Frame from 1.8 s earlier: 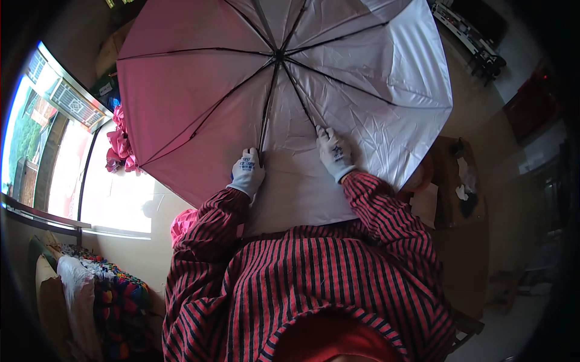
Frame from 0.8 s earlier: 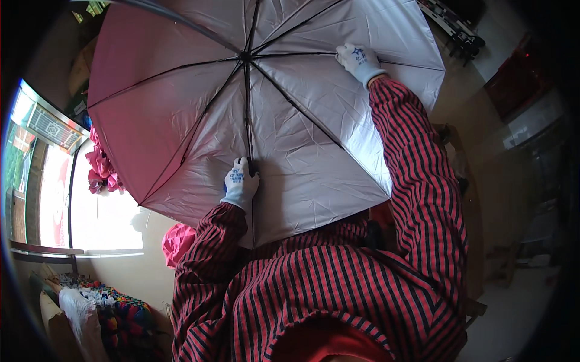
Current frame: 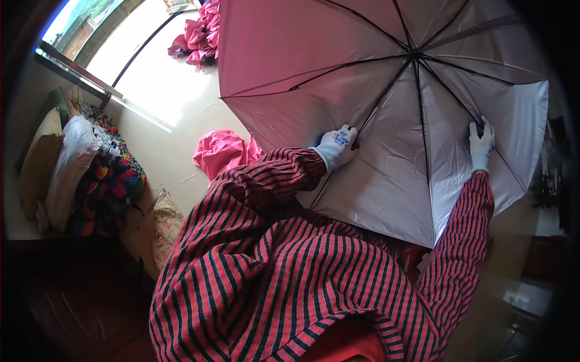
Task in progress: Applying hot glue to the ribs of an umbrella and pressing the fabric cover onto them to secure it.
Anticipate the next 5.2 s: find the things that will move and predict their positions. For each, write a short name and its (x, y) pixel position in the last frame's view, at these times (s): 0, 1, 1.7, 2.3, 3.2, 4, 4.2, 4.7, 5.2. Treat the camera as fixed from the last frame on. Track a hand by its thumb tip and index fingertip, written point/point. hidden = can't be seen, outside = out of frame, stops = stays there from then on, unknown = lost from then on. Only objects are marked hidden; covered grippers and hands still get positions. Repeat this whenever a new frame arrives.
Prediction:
open pink and silver umbrella: (399, 77) (408, 75) (410, 80) (414, 82) (415, 63) (391, 78) (390, 76) (383, 81) (389, 79)
red gun-shaped tool: hidden hidden hidden hidden hidden (430, 270) (430, 270) (453, 240) (481, 191)
left hand: (356, 148)/(351, 135) (240, 98)/(241, 91) (242, 96)/(243, 88) (241, 100)/(245, 98) (234, 103)/(225, 95) (340, 142)/(329, 124) (336, 141)/(328, 124) (341, 144)/(334, 131) (358, 127)/(353, 112)
right hand: (475, 121)/(483, 117) (271, 94)/(274, 88) (271, 101)/(274, 92) (274, 95)/(274, 92) (339, 129)/(331, 114) (421, 277)/(421, 280) (404, 263)/(408, 265) (407, 267)/(407, 267) (465, 192)/(456, 182)

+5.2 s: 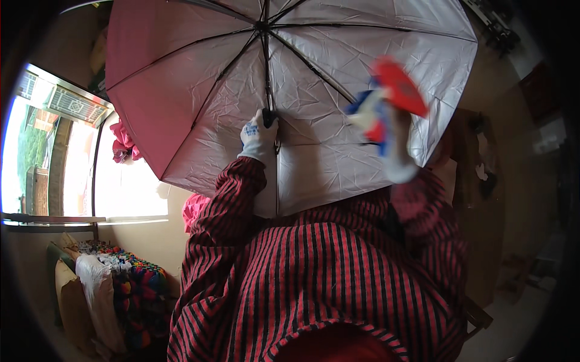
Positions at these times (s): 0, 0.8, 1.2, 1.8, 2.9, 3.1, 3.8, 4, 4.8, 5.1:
open pink and silver umbrella: (272, 65) (279, 59) (279, 62) (277, 58) (286, 92) (289, 93) (290, 94) (290, 92) (286, 87) (274, 60)
red gun-shaped tool: (397, 91) (294, 95) (292, 95) (294, 90) (302, 153) (297, 158) (297, 162) (298, 161) (299, 157) (293, 146)
left hand: (277, 120)/(266, 112) (268, 97)/(271, 98) (267, 97)/(270, 98) (268, 95)/(271, 97) (278, 131)/(273, 135) (278, 134)/(269, 132) (277, 134)/(271, 134) (277, 135)/(272, 134) (275, 138)/(272, 136) (253, 116)/(249, 118)
right hand: (385, 104)/(373, 101) (284, 101)/(285, 112) (282, 102)/(283, 110) (285, 93)/(275, 98) (290, 159)/(292, 165) (286, 159)/(288, 165) (285, 166)/(286, 170) (287, 163)/(284, 170) (295, 157)/(286, 163) (290, 149)/(287, 154)

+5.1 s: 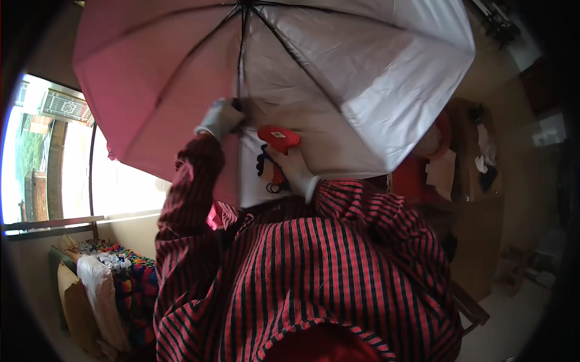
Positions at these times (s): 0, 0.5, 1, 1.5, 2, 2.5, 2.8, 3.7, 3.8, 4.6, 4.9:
open pink and silver umbrella: (258, 54) (256, 61) (261, 58) (265, 55) (264, 52) (264, 52) (265, 53) (277, 88) (277, 87) (282, 75) (262, 54)
red gun-shaped tool: (278, 139) (288, 80) (286, 83) (283, 88) (288, 86) (283, 83) (283, 81) (289, 151) (288, 152) (289, 150) (277, 126)
left hand: (239, 111)/(235, 112) (210, 98)/(201, 93) (262, 96)/(257, 95) (262, 91)/(257, 90) (260, 92)/(255, 93) (260, 94)/(256, 93) (264, 92)/(261, 93) (268, 125)/(262, 126) (269, 127)/(264, 128) (268, 128)/(265, 130) (232, 102)/(229, 100)
right hand: (275, 142)/(272, 148) (277, 86)/(277, 92) (274, 89)/(275, 99) (272, 97)/(272, 99) (273, 110)/(272, 92) (269, 87)/(262, 89) (264, 87)/(259, 91) (275, 155)/(278, 159) (273, 154)/(273, 158) (279, 152)/(275, 157) (269, 133)/(264, 139)

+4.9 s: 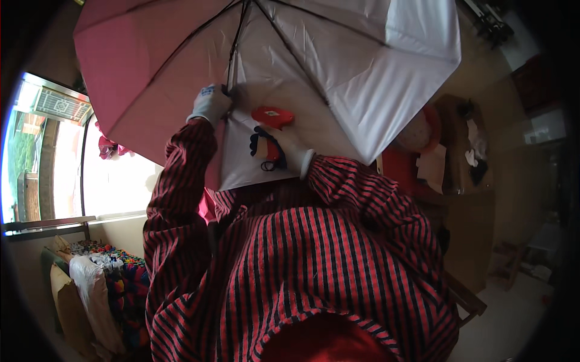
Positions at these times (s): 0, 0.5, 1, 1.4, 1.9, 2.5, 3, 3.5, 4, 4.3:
open pink and silver umbrella: (258, 50) (268, 47) (272, 45) (271, 45) (271, 44) (267, 49) (276, 77) stops
red gun-shaped tool: (273, 119) (295, 75) (285, 80) (286, 79) (285, 77) (282, 74) (283, 142) stops
left hand: (227, 96)/(224, 94) (227, 76)/(213, 68) (262, 82)/(257, 83) (257, 81)/(252, 82) (254, 83)/(255, 83) (259, 84)/(257, 85) (262, 119)/(257, 121) stops
right hand: (265, 126)/(260, 132) (283, 80)/(282, 86) (272, 87)/(269, 93) (274, 87)/(266, 86) (267, 92)/(265, 80) (273, 77)/(267, 82) (268, 146)/(269, 148) (268, 150)/(271, 154) (264, 153)/(265, 155) (271, 148)/(270, 151)

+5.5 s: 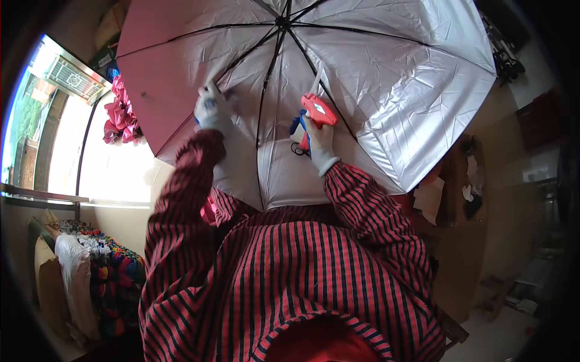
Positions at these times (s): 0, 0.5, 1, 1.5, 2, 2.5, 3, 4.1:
open pink and silver umbrella: (285, 59) (288, 63) (289, 57) (289, 56) (290, 58) (289, 58) (288, 61) (294, 90)
red gun-shaped tool: (318, 111) (311, 115) (299, 94) (302, 92) (302, 90) (301, 88) (306, 92) (297, 151)
left hand: (231, 96)/(216, 91) (279, 124)/(271, 120) (278, 97)/(274, 95) (273, 95)/(272, 94) (273, 95)/(273, 96) (274, 94)/(275, 95) (274, 97)/(272, 99) (274, 126)/(271, 131)
right hand: (303, 114)/(303, 112) (299, 118)/(299, 116) (287, 101)/(285, 104) (291, 103)/(287, 96) (290, 100)/(286, 93) (291, 91)/(286, 96) (297, 97)/(291, 103) (287, 152)/(285, 155)

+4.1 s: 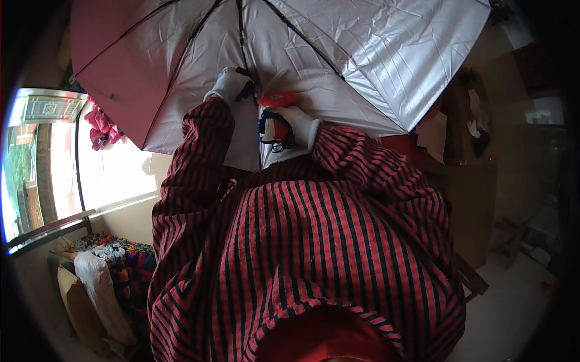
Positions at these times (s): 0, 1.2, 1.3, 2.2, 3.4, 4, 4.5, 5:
open pink and silver umbrella: (263, 41) (261, 41) (261, 40) (258, 13) stops
red gun-shaped tool: (278, 101) (278, 100) (278, 100) (290, 63) (273, 41) (272, 42) (272, 43) (277, 42)
left hand: (249, 82)/(248, 88) (250, 81)/(247, 86) (252, 80)/(249, 85) (213, 69)/(194, 65) (245, 48)/(240, 48) stops
right hand: (268, 104)/(266, 109) (268, 106)/(265, 111) (270, 104)/(265, 110) (280, 68)/(279, 66) (260, 50)/(259, 49) (262, 50)/(260, 54) (262, 51)/(260, 55) (266, 50)/(257, 50)

